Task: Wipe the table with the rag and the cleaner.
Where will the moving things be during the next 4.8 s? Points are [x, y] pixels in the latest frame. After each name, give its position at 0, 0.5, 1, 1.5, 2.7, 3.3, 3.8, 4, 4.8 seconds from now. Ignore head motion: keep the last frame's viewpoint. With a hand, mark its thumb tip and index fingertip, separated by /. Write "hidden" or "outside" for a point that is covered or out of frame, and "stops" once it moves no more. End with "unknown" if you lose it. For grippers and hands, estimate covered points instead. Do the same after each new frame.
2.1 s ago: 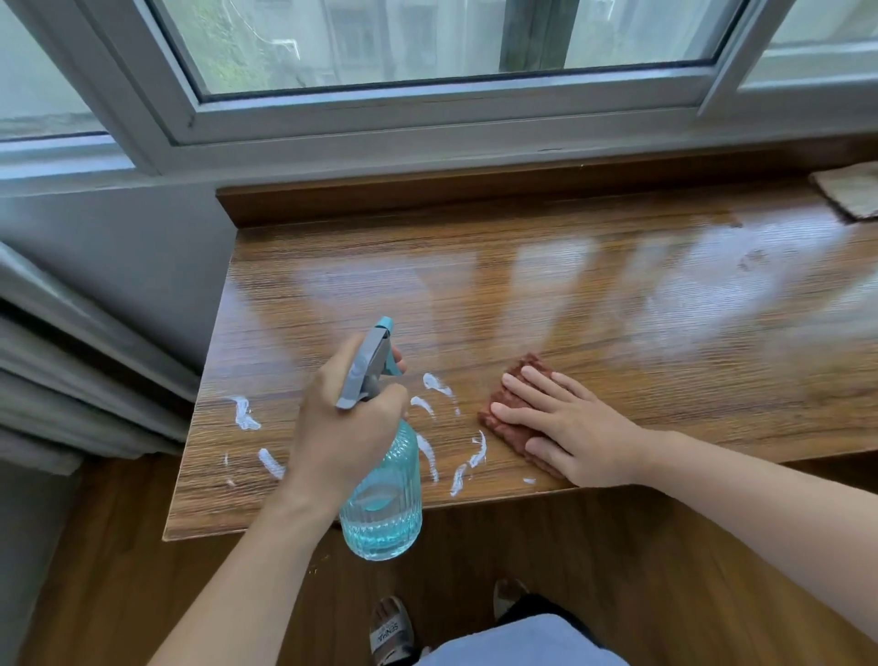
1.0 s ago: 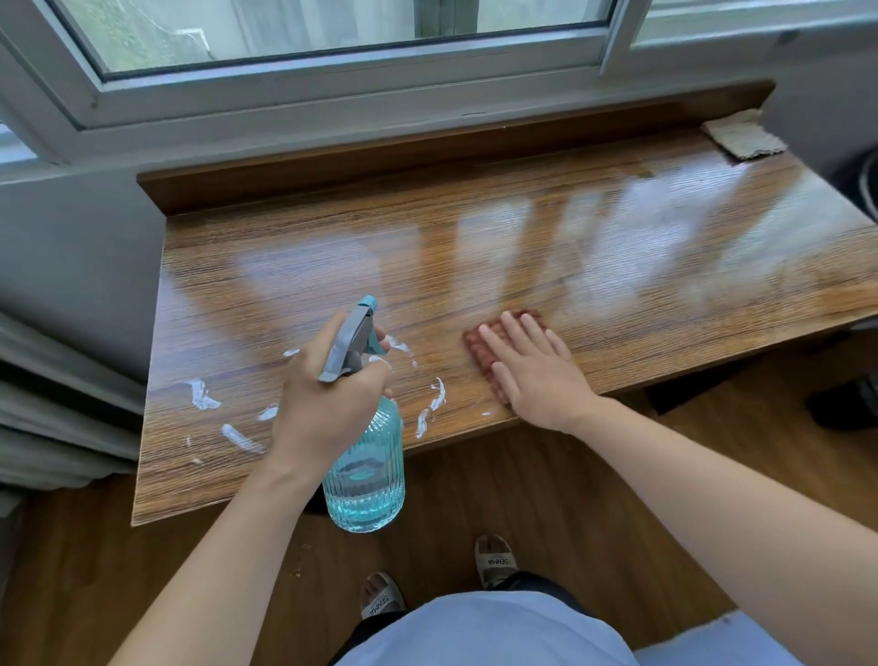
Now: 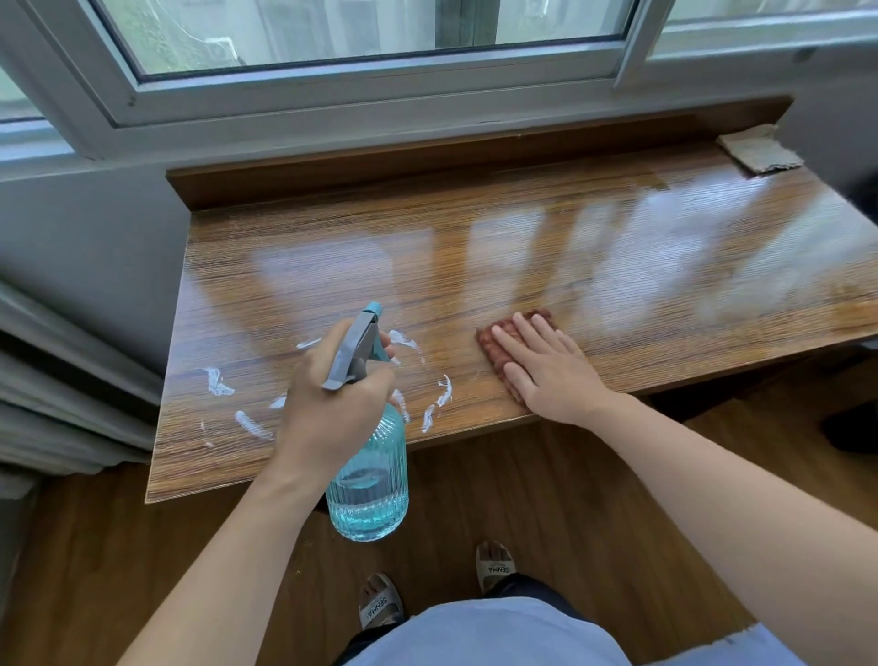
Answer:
turquoise spray bottle: [369, 457] [378, 454] [376, 448] [378, 445] [372, 492] [390, 552] [378, 584] [360, 562] [323, 498]
reddish-brown rag: [514, 352] [492, 354] [480, 360] [499, 313] [476, 328] [471, 335] [484, 370] [453, 341] [425, 318]
left hand: [377, 372]/[391, 349] [384, 365]/[398, 342] [387, 365]/[400, 340] [399, 355]/[403, 333] [378, 407]/[390, 389] [401, 457]/[401, 454] [402, 486]/[407, 474] [375, 465]/[380, 453] [336, 408]/[345, 392]
right hand: [509, 362]/[500, 323] [493, 370]/[514, 344] [478, 348]/[504, 339] [490, 333]/[503, 309] [477, 342]/[478, 307] [472, 348]/[467, 305] [493, 386]/[485, 340] [463, 356]/[456, 310] [438, 336]/[421, 294]

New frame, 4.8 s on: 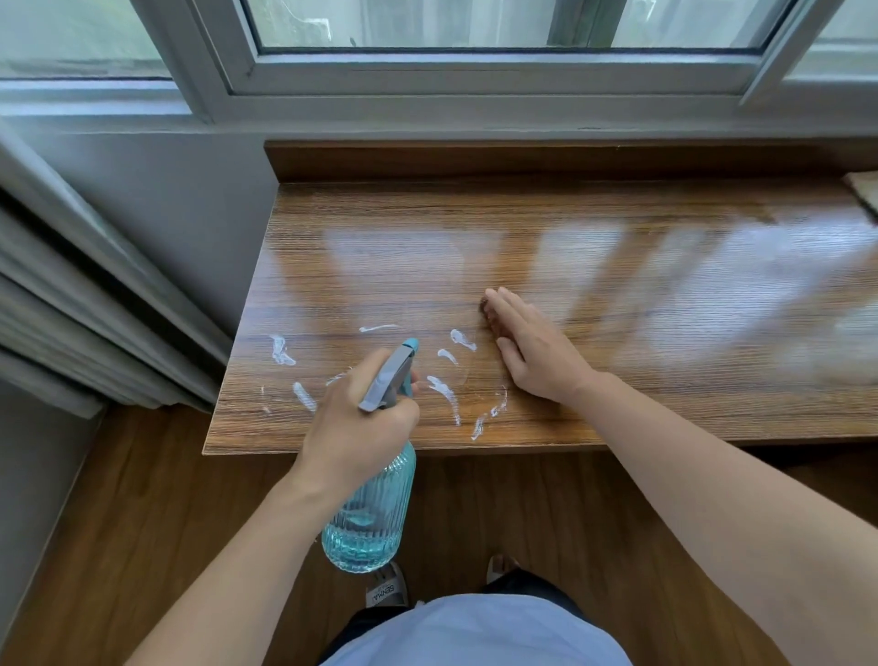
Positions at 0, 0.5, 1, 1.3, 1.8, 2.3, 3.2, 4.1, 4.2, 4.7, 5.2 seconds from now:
turquoise spray bottle: [377, 489] [371, 489] [375, 495] [382, 492] [377, 490] [380, 483] [379, 483] [368, 489] [368, 486] [331, 500] [330, 542]
reddish-brown rag: [495, 323] [472, 311] [473, 332] [461, 356] [453, 326] [442, 329] [466, 377] [456, 404] [462, 405] [473, 377] [491, 376]
left hand: [402, 401]/[414, 387] [391, 404]/[402, 389] [394, 407]/[407, 392] [402, 404]/[413, 388] [396, 400]/[407, 385] [404, 400]/[413, 373] [401, 400]/[412, 378] [394, 406]/[408, 391] [397, 403]/[411, 386] [365, 411]/[374, 399] [380, 450]/[377, 444]
right hand: [505, 344]/[495, 298] [479, 329]/[469, 288] [489, 346]/[466, 305] [483, 367]/[452, 327] [465, 338]/[444, 301] [452, 337]/[433, 300] [479, 385]/[449, 348] [463, 423]/[458, 374] [472, 419]/[466, 372] [481, 392]/[483, 345] [500, 393]/[501, 345]

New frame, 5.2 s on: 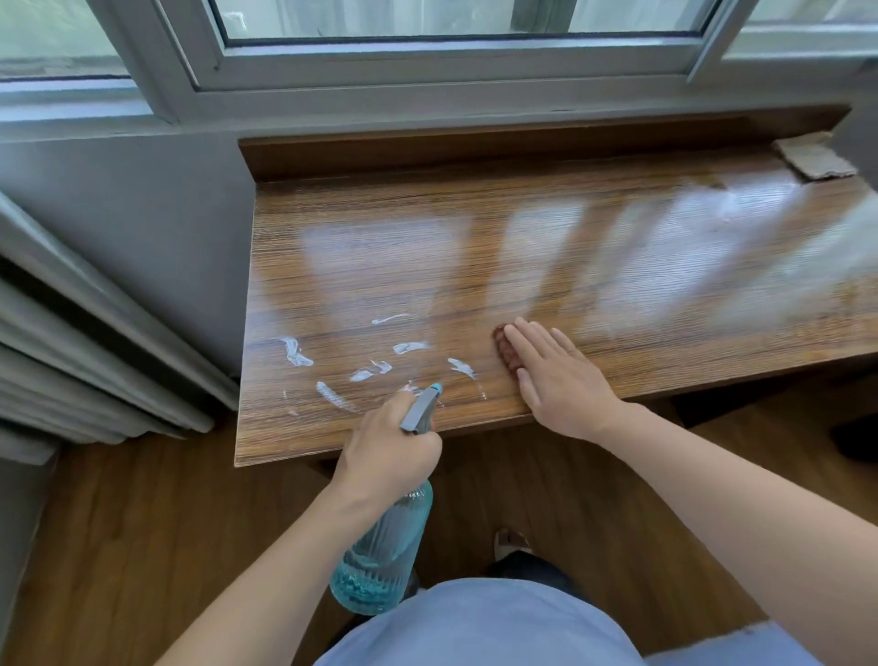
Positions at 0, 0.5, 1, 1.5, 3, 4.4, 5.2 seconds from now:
turquoise spray bottle: [394, 527] [392, 528] [390, 498] [402, 464] [315, 502] [264, 445] [256, 431]
reddish-brown rag: [509, 352] [486, 361] [449, 342] [453, 320] [476, 332] [404, 375] [392, 335]
left hand: [424, 433]/[422, 427] [423, 439]/[425, 430] [395, 401]/[401, 387] [397, 376]/[405, 357] [356, 409]/[349, 400] [294, 359]/[302, 344] [283, 349]/[287, 328]
right hand: [521, 366]/[514, 321] [492, 379]/[490, 334] [464, 358]/[449, 319] [455, 342]/[452, 295] [485, 344]/[476, 307] [420, 391]/[401, 347] [401, 348]/[391, 303]

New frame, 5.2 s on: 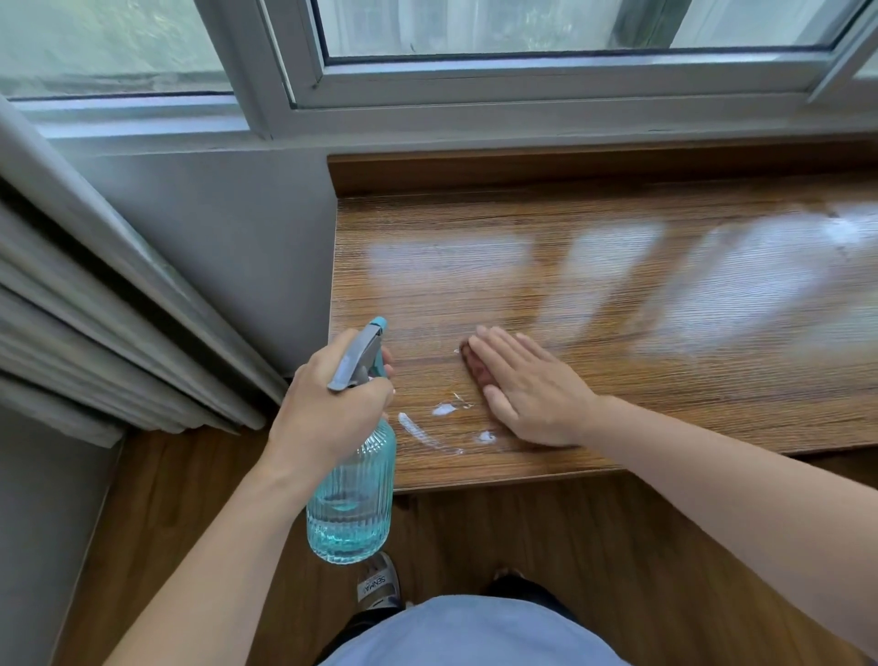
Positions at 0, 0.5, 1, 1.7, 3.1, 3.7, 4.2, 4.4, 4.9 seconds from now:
turquoise spray bottle: [355, 474] [355, 506] [360, 532] [373, 613] [359, 625] [319, 565] [301, 534] [308, 521] [311, 520]
reddish-brown rag: [479, 368] [485, 433] [461, 353] [480, 370] [500, 368] [464, 351] [473, 361] [428, 407] [446, 427]
left hand: [383, 386]/[389, 365] [384, 411]/[390, 397] [396, 430]/[402, 410] [403, 501]/[401, 495] [368, 510]/[370, 498] [341, 453]/[338, 448] [328, 432]/[327, 423] [334, 424]/[333, 413] [333, 424]/[335, 412]
right hand: [489, 383]/[478, 334] [500, 453]/[477, 398] [462, 374]/[465, 325] [490, 385]/[478, 332] [502, 388]/[493, 336] [464, 368]/[469, 323] [473, 379]/[484, 332] [433, 434]/[433, 372] [448, 434]/[432, 380]

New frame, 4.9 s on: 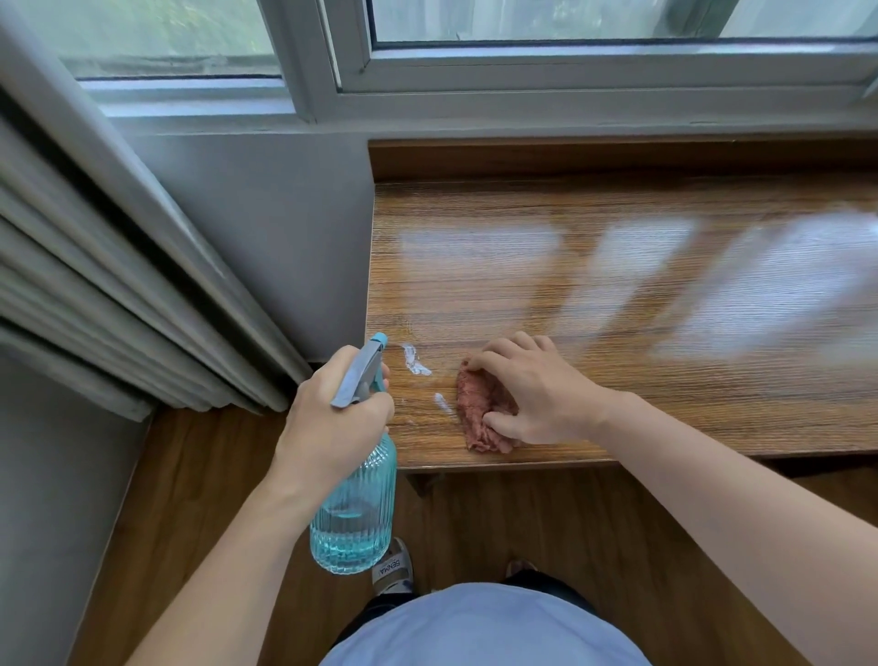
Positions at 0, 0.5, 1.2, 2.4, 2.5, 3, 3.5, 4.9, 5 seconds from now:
turquoise spray bottle: [358, 486] [369, 485] [369, 498] [360, 487] [356, 489] [345, 511] [340, 542] [291, 503] [287, 495]
reddish-brown rag: [483, 408] [515, 346] [502, 413] [491, 385] [488, 356] [460, 353] [440, 379] [414, 324] [390, 398]
left hand: [379, 396]/[383, 384] [388, 394]/[394, 380] [386, 406]/[388, 395] [383, 397]/[387, 382] [379, 401]/[383, 384] [370, 418]/[368, 407] [363, 439]/[361, 431] [320, 409]/[319, 397] [317, 403]/[317, 390]
right hand: [485, 415]/[470, 362] [512, 369]/[508, 323] [505, 423]/[497, 397] [483, 396]/[481, 368] [479, 359]/[487, 339] [452, 359]/[455, 346] [433, 384]/[431, 376] [408, 323]/[404, 315] [382, 402]/[372, 382]

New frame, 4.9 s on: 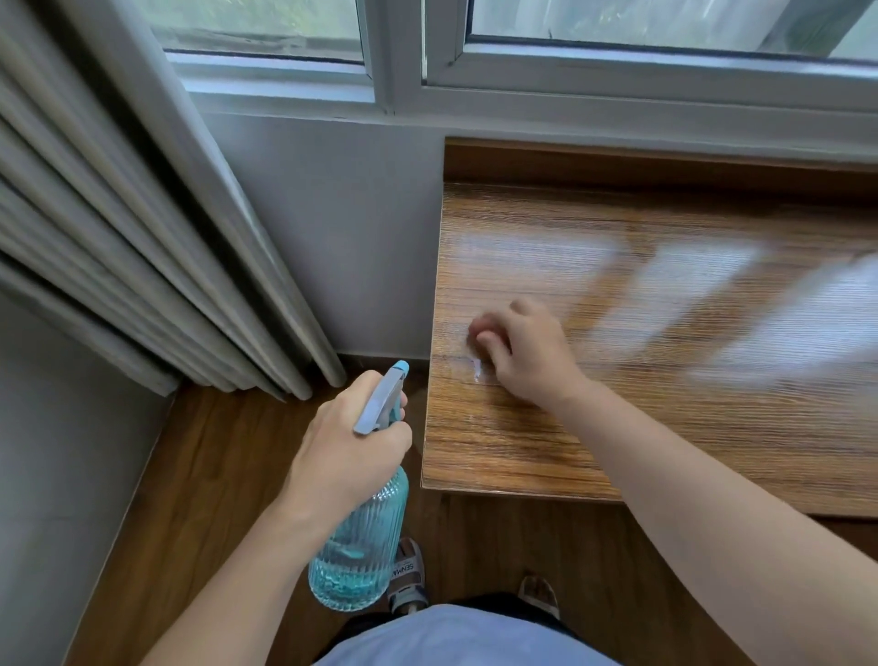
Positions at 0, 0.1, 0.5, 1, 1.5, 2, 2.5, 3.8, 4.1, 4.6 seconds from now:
turquoise spray bottle: [366, 522] [363, 513] [350, 498] [339, 463] [344, 447] [395, 421] [460, 384] [488, 277] [482, 273] [482, 270]
reddish-brown rag: [487, 336] [464, 415] [476, 314] [464, 311] [450, 451] [475, 446] [586, 323] [574, 207] [546, 199] [457, 184]
left hand: [397, 422]/[400, 409] [394, 415]/[397, 402] [386, 406]/[388, 392] [375, 376]/[377, 362] [379, 366]/[384, 351] [418, 332]/[424, 319] [474, 294]/[483, 281] [479, 217]/[488, 196] [469, 213]/[478, 189] [470, 203]/[471, 184]
right hand: [481, 335]/[476, 326] [456, 419]/[445, 395] [469, 312]/[468, 308] [456, 308]/[455, 300] [434, 462]/[439, 432] [461, 452]/[467, 421] [580, 326]/[595, 329] [570, 210]/[576, 207] [539, 202]/[552, 202] [453, 185]/[465, 184]

